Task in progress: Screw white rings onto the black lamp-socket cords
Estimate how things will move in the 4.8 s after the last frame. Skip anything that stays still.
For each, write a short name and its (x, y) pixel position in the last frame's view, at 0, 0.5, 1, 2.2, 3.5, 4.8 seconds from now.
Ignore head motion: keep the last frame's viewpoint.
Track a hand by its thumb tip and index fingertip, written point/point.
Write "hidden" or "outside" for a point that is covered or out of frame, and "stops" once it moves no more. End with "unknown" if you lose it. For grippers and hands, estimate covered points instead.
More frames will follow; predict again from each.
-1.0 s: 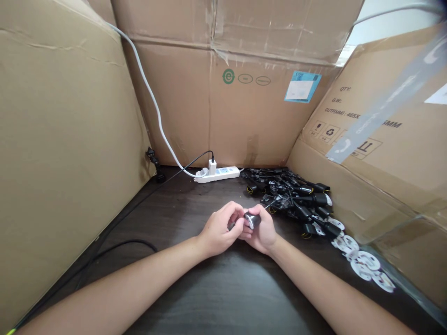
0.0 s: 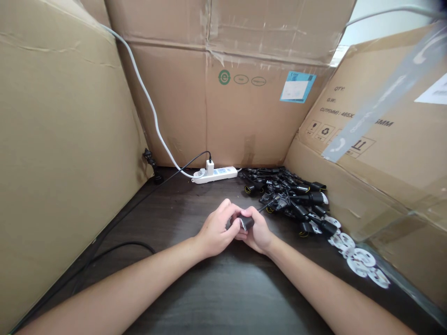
white plastic ring: (242, 223) (241, 217) (239, 215) (239, 214) (238, 211) (238, 210)
left hand: (238, 220)/(243, 220) (238, 214)/(239, 218) (241, 217)/(240, 221) (238, 220)/(241, 217) (244, 212)/(240, 216) (246, 214)/(240, 217)
right hand: (241, 211)/(241, 222) (243, 207)/(241, 219) (242, 205)/(241, 215) stops

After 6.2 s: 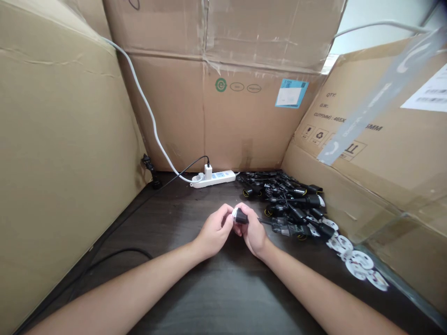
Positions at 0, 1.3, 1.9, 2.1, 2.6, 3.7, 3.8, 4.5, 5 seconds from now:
left hand: (236, 214)/(237, 221) (231, 213)/(227, 216) (232, 209)/(231, 216) (233, 210)/(232, 216) (233, 210)/(232, 218) (236, 214)/(232, 222) (236, 215)/(233, 222) (234, 211)/(233, 215) (235, 213)/(233, 220)
right hand: (241, 205)/(236, 217) (228, 220)/(230, 218) (228, 219)/(230, 218) (229, 218)/(231, 218) (229, 220)/(233, 221) (235, 211)/(236, 218) stops

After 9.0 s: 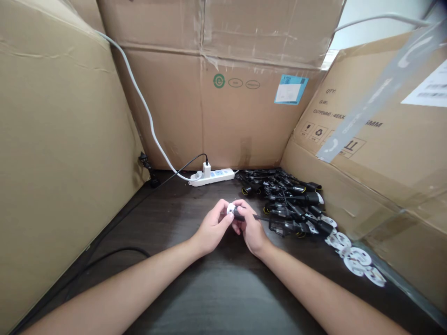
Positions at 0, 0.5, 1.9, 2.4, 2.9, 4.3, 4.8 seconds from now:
white plastic ring: (231, 209) (231, 210) (233, 214) (236, 219) (237, 218) (238, 215) (235, 215)
left hand: (237, 213)/(234, 217) (238, 213)/(234, 218) (240, 218)/(240, 222) (242, 219)/(239, 225) (240, 222)/(239, 226) (240, 220)/(241, 223) (239, 216)/(240, 225)
right hand: (237, 206)/(232, 209) (237, 207)/(232, 210) (240, 205)/(238, 217) stops

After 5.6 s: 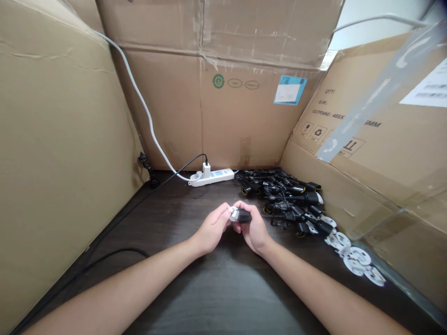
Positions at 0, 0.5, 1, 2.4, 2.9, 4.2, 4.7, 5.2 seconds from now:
left hand: (234, 209)/(230, 222) (233, 208)/(228, 221) (237, 210)/(233, 224) (235, 211)/(236, 220) (238, 213)/(239, 220) (239, 216)/(238, 227) stops

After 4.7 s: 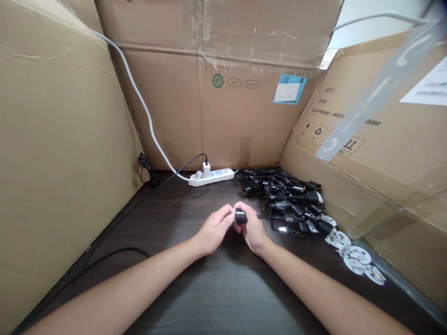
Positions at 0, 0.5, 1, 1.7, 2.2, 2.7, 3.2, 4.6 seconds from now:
black lamp socket with bundled cord: (241, 216) (240, 216) (240, 216) (241, 212) (241, 213) (239, 217) (226, 203) (215, 213)
white plastic ring: (233, 214) (233, 214) (233, 214) (235, 209) (235, 209) (232, 214) (229, 210) (224, 215)
left hand: (238, 214)/(238, 224) (237, 212)/(237, 226) (237, 215)/(236, 226) (236, 214)/(236, 219) (236, 216)/(237, 221) (236, 220)/(235, 212) (234, 215)/(231, 207) (219, 201)/(221, 210)
right hand: (239, 202)/(236, 216) (239, 202)/(236, 216) (238, 202)/(235, 216) (241, 198)/(237, 211) (241, 198)/(238, 213) (235, 204)/(235, 216) (225, 211)/(228, 215) (221, 218)/(223, 221)

